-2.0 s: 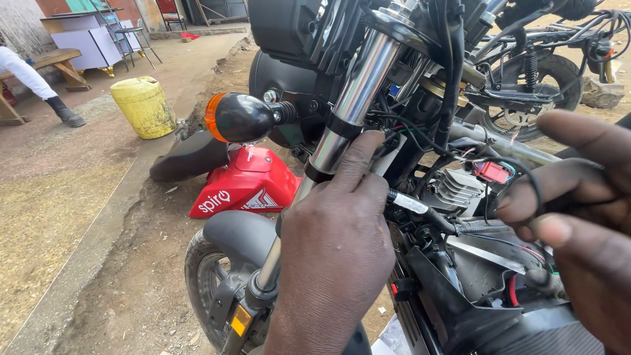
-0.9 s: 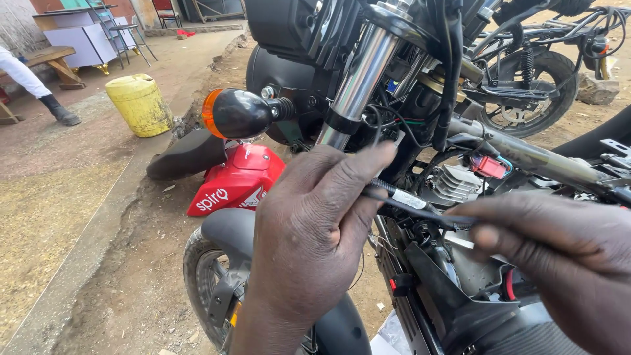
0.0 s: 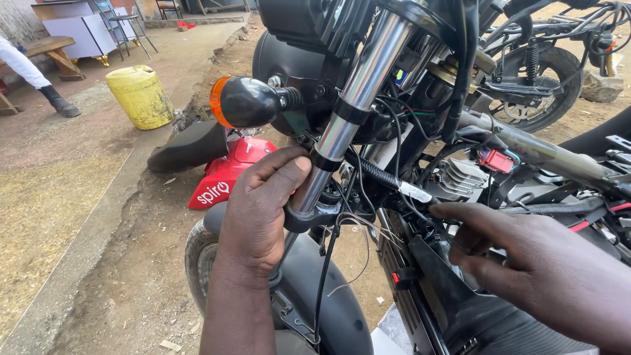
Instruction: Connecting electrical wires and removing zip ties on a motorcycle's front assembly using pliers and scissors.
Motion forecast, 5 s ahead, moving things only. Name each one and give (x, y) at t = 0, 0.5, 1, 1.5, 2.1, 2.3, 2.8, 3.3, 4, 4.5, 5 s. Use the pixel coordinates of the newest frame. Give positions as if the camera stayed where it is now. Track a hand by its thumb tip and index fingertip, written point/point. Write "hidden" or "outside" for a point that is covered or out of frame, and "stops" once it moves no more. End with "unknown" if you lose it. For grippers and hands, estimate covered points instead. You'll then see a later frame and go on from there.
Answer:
thin black wire: (402, 189) (400, 191) (395, 185) (394, 186) (385, 194) (382, 195) (384, 194) (377, 175) (381, 176) stops
black cable with thin stripped wire ends: (350, 219) (350, 219) (350, 219) (366, 220) (373, 217) (372, 214) (378, 213) (372, 199) (374, 198) stops
left hand: (307, 164)/(315, 158) (337, 234)/(369, 203) (328, 226)/(339, 197) (361, 209)/(357, 222) (368, 192)/(372, 187) (365, 186)/(370, 196) (370, 187)/(376, 192) (366, 187)/(373, 176) (367, 187)/(373, 179) (370, 184)/(374, 178) (383, 192)/(377, 185)
right hand: (461, 260)/(431, 216) (410, 238)/(431, 247) (421, 207)/(407, 203) (417, 201)/(404, 203) (389, 218)/(386, 206) (383, 220)/(391, 210) (389, 216)/(394, 213) (374, 220)/(377, 211) (391, 205)/(391, 174) (402, 196)/(389, 178) (390, 184)/(382, 185)

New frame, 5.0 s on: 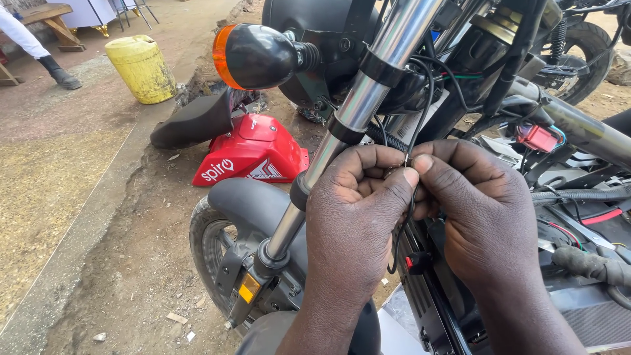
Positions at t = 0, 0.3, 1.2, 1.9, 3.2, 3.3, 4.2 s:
thin black wire: (408, 156) (411, 157) (425, 158) (428, 159) (427, 159) (426, 159) (421, 159)
black cable with thin stripped wire ends: (407, 172) (422, 181) (422, 173) (426, 168) (420, 164) (418, 164) (395, 171)
left hand: (411, 169)/(404, 162) (416, 176)/(401, 158) (406, 170)/(420, 159) (411, 164)/(427, 160) (405, 163)/(425, 157) (403, 166)/(421, 157) (366, 162)/(388, 138)
right hand: (419, 160)/(409, 162) (437, 147)/(424, 151) (437, 189)/(434, 169) (428, 176)/(433, 171) (436, 157)/(435, 173) (433, 158)/(431, 168) (427, 153)/(427, 164)

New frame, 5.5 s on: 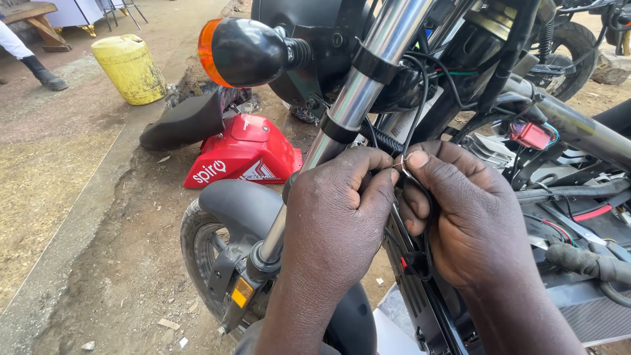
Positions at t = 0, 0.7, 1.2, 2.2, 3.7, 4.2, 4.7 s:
thin black wire: (403, 160) (399, 156) (399, 149) (463, 124) (426, 130) (430, 126) (401, 141)
black cable with thin stripped wire ends: (396, 168) (396, 165) (400, 168) (398, 160) (396, 154) (400, 159) (397, 162)
left hand: (388, 175)/(391, 172) (383, 158)/(395, 169) (388, 166)/(396, 173) stops
right hand: (415, 159)/(406, 164) (418, 191)/(404, 163) (397, 189)/(402, 168) (518, 159)/(522, 125) (440, 129)/(443, 71) (441, 162)/(422, 130) (408, 175)/(414, 195)

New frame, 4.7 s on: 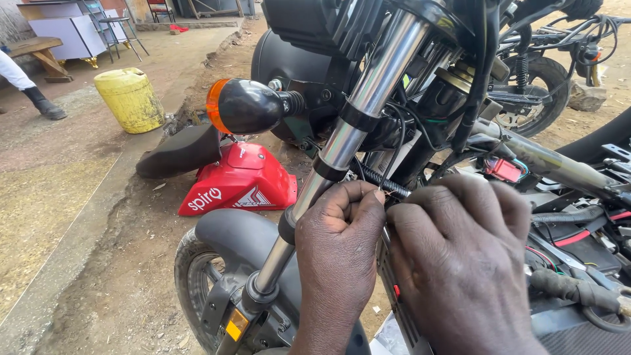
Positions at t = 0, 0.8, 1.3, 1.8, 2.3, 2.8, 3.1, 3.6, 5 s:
thin black wire: (385, 177) (383, 182) (387, 184) (389, 189) (388, 187) (389, 187) (390, 186) (395, 189) (390, 187)
black cable with thin stripped wire ends: (384, 194) (387, 193) (390, 195) (389, 198) (390, 196) (391, 197) (391, 194) (398, 196) (390, 196)
left hand: (376, 194)/(383, 199) (379, 191)/(386, 197) (382, 194)/(389, 199) (379, 204)/(390, 202) (382, 202)/(386, 212) (383, 201)/(386, 204) (383, 195)/(390, 203) (387, 205)/(389, 217) (380, 200)/(385, 208)
right hand: (392, 207)/(398, 226) (400, 219)/(399, 214) (400, 197)/(399, 193) (398, 194)/(398, 194) (408, 210)/(411, 187) (396, 210)/(400, 198) (403, 213)/(399, 199) (416, 209)/(405, 176) (406, 226)/(399, 207)

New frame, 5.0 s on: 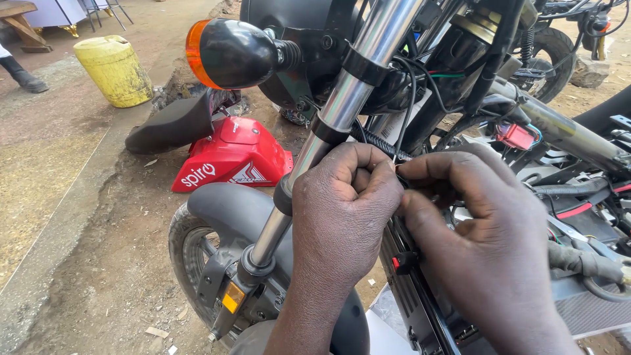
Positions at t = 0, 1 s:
right hand: (414, 198)/(406, 177) (403, 180)/(405, 162)

